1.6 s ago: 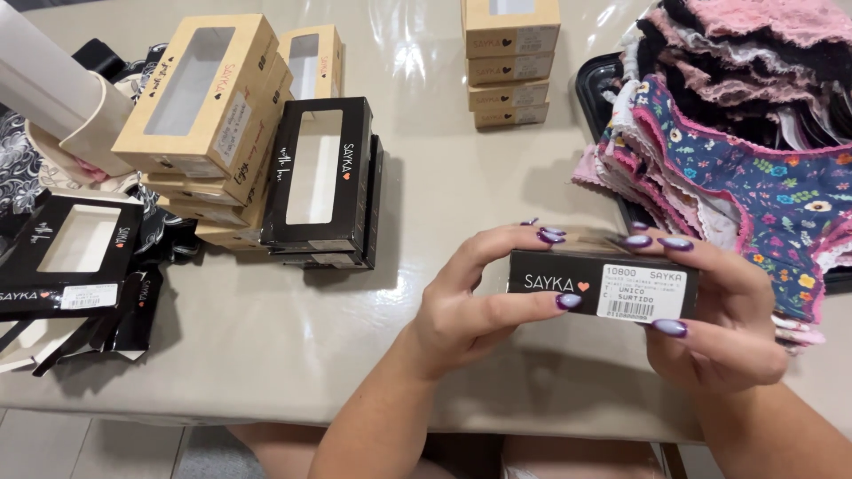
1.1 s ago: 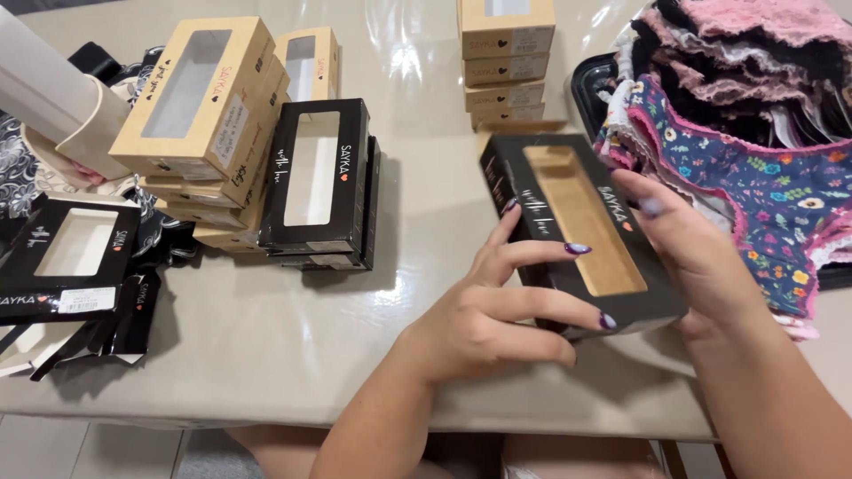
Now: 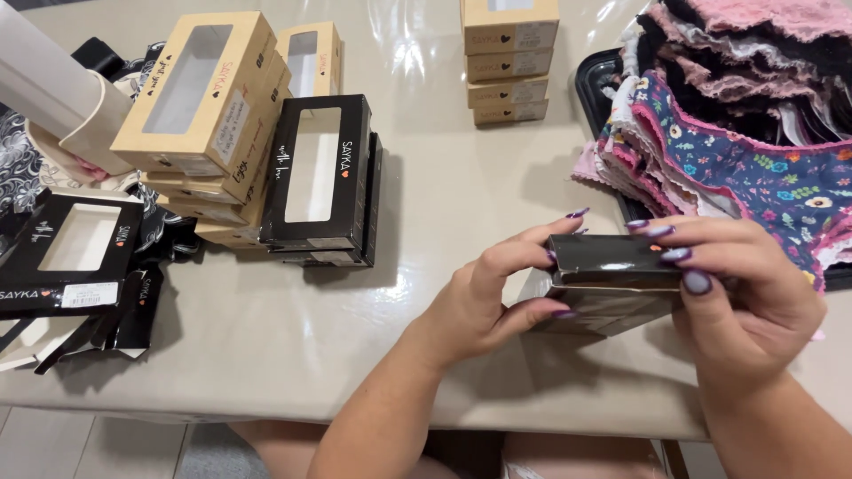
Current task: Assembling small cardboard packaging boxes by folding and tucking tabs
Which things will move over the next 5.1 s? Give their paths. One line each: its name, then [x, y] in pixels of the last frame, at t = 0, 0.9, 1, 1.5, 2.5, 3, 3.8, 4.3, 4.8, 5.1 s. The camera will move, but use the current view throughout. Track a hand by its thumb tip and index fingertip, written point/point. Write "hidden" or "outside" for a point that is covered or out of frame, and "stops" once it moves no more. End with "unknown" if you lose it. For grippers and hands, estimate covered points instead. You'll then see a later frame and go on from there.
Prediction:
black window box with brown interior: [612, 279] [614, 281] [602, 265] [550, 215] [302, 154] stops
black window box with white interior: [75, 249] [75, 249] [75, 249] [75, 249] [75, 249] [75, 249] [8, 169] [465, 149] [563, 154] [658, 226]
left hand: [560, 306]/[549, 264] [550, 285]/[571, 263] [535, 268]/[547, 236] [505, 252]/[512, 241] [577, 343]/[580, 351] unknown
right hand: [693, 273]/[688, 261] [657, 298]/[663, 260] [650, 289]/[695, 210] [589, 216]/[584, 179] [369, 123]/[374, 100] [110, 336]/[72, 288] [82, 220]/[22, 149] [573, 254]/[568, 213] [604, 228]/[595, 224] [719, 260]/[812, 220]

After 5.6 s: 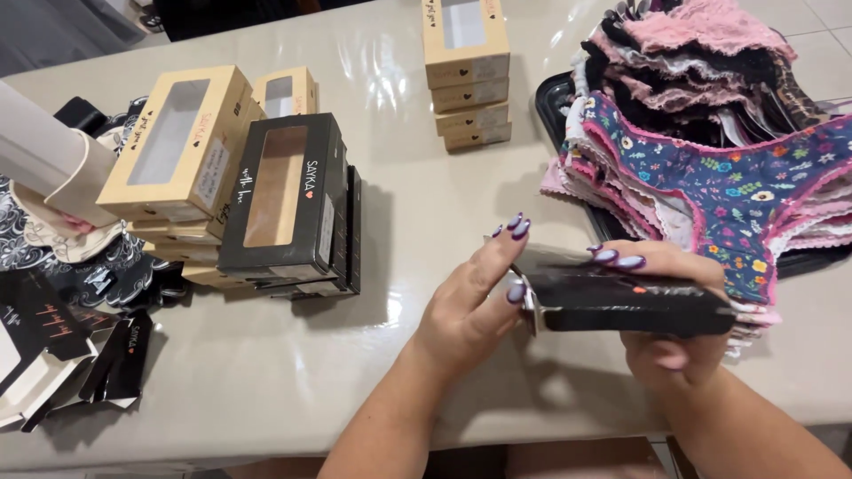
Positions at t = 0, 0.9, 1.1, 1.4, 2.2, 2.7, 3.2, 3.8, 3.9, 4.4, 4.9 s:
black window box with white interior: [619, 293] [621, 283] [617, 280] [500, 210] [528, 247] [557, 305] [585, 271] [566, 275] [565, 275] [557, 261] [546, 220]
left hand: [521, 292]/[521, 280] [536, 298]/[550, 296] [516, 290]/[525, 279] [464, 260]/[372, 223] [511, 277]/[526, 260] [503, 308]/[501, 308] [498, 302]/[520, 287] [524, 317]/[545, 308] [520, 311]/[541, 306] [504, 301]/[534, 289] [522, 314]/[530, 316]
right hand: [677, 349]/[666, 287] [687, 311]/[752, 284] [675, 343]/[738, 268] [591, 271]/[635, 192] [581, 278]/[576, 279] [613, 321]/[684, 316] [647, 290]/[706, 287] [635, 285]/[629, 280] [627, 277]/[629, 280] [637, 241]/[623, 220] [636, 274]/[614, 248]

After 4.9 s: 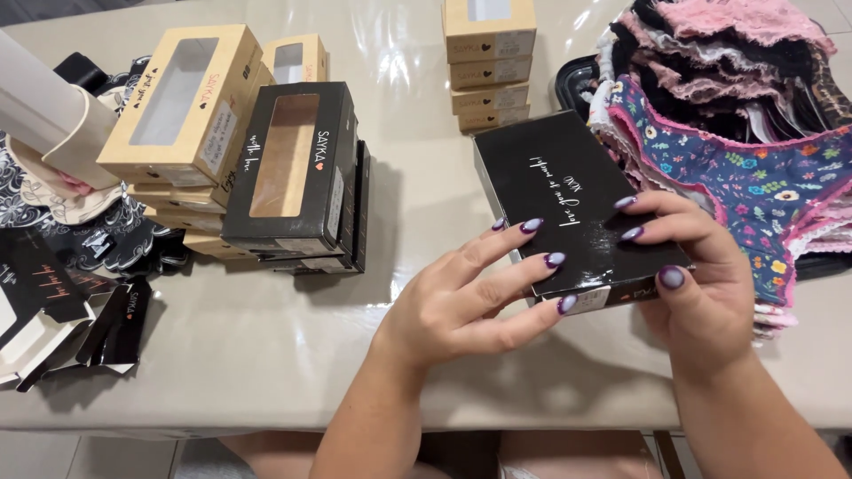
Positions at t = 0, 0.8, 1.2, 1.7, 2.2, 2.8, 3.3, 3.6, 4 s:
black window box with white interior: [575, 206] [538, 187] [588, 219] [612, 258] [623, 275] [602, 281] [599, 281] [603, 276] [561, 229]
left hand: [545, 303]/[556, 305] [483, 249]/[475, 184] [570, 326]/[557, 214] [510, 281]/[508, 220] [542, 304]/[560, 261] [535, 309]/[550, 278] [529, 302]/[558, 286] [524, 299]/[551, 279] [463, 243]/[439, 189]
right hand: [667, 268]/[644, 240] [581, 284]/[604, 194] [587, 350]/[581, 238] [626, 299]/[724, 221] [735, 321]/[692, 293] [669, 297]/[657, 289] [669, 304]/[647, 290] [654, 308]/[647, 269] [598, 268]/[615, 187]

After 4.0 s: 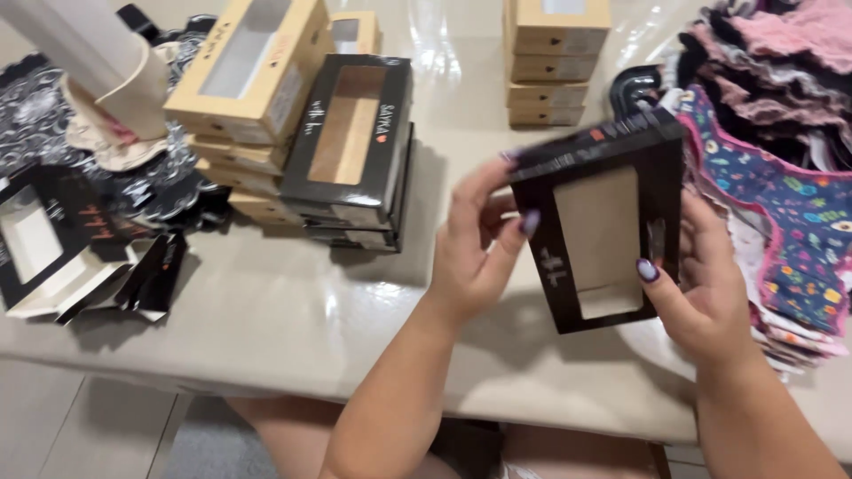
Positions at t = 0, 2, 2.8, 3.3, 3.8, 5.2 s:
black window box with white interior: [602, 229] [353, 102] stops
black window box with white interior: [43, 237] [43, 237] [292, 197] [545, 156] [659, 230] [653, 230]
right hand: [646, 267]/[672, 189] [109, 298]/[96, 254] unknown

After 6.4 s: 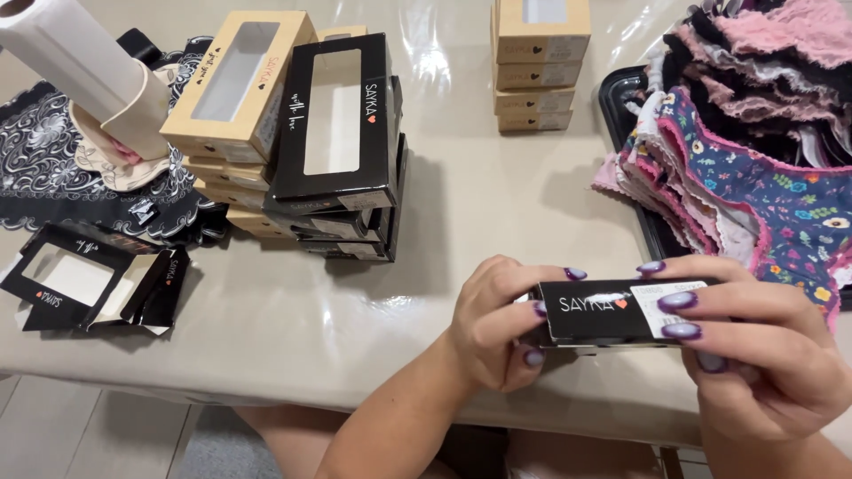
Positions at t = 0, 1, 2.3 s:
black window box with white interior: [619, 310] [593, 304] [616, 320]
left hand: [534, 348]/[543, 310] [583, 329]/[597, 345] [557, 377]/[532, 349]
right hand: [703, 341]/[696, 333] [674, 341]/[668, 309] [641, 358]/[737, 356]

